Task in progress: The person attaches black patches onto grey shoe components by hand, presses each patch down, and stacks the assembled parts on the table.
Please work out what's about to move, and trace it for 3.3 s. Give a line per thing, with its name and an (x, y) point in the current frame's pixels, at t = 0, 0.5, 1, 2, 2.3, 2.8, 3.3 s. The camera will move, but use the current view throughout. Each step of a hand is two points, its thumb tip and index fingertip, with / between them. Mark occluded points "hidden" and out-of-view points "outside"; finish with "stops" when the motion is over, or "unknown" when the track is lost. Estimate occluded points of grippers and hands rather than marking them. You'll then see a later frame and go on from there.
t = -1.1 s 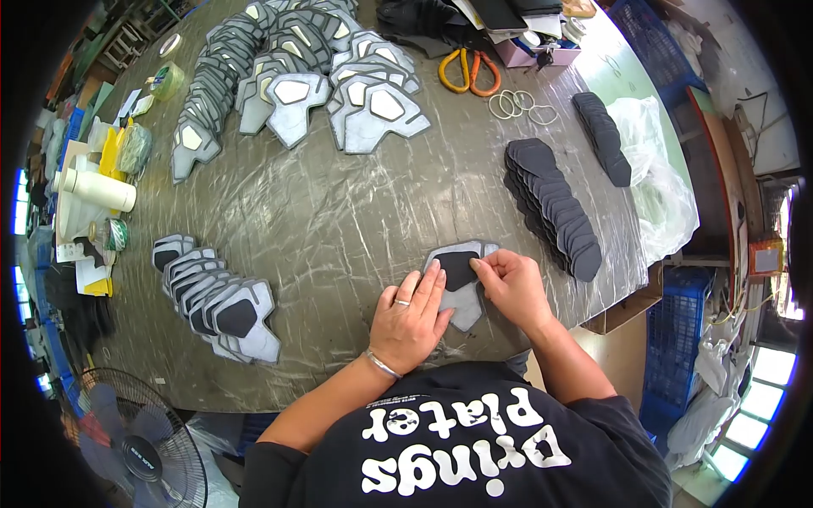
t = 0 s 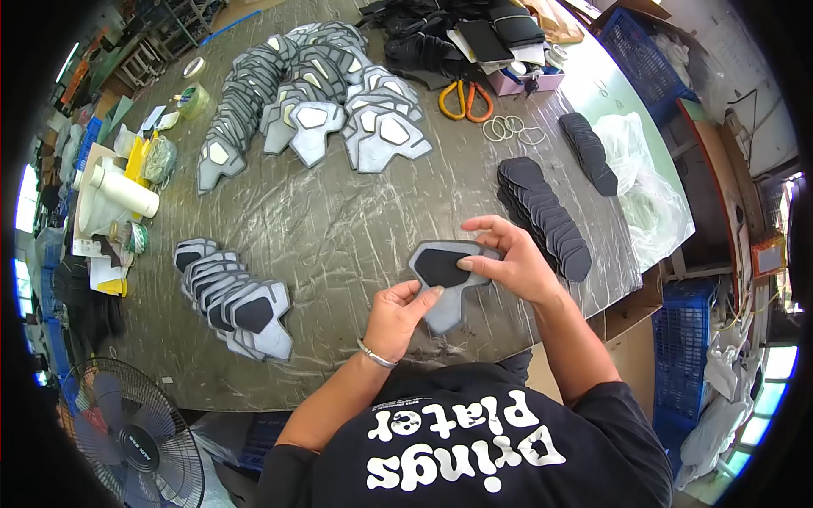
grey shoe component with black patch: (448, 276) (436, 263) (438, 267) (413, 255) (337, 305) (254, 306) (225, 306)
left hand: (437, 289)/(434, 279) (421, 273)/(422, 268) (427, 271)/(421, 259) (400, 270)/(405, 273) (329, 319)/(331, 312) (279, 315)/(247, 290) (240, 315)/(199, 296)
right hand: (466, 267)/(463, 229) (440, 278)/(434, 268) (450, 259)/(439, 259) (415, 265)/(408, 266) (355, 311)/(347, 289) (392, 278)/(389, 263) (465, 50)/(498, 41)

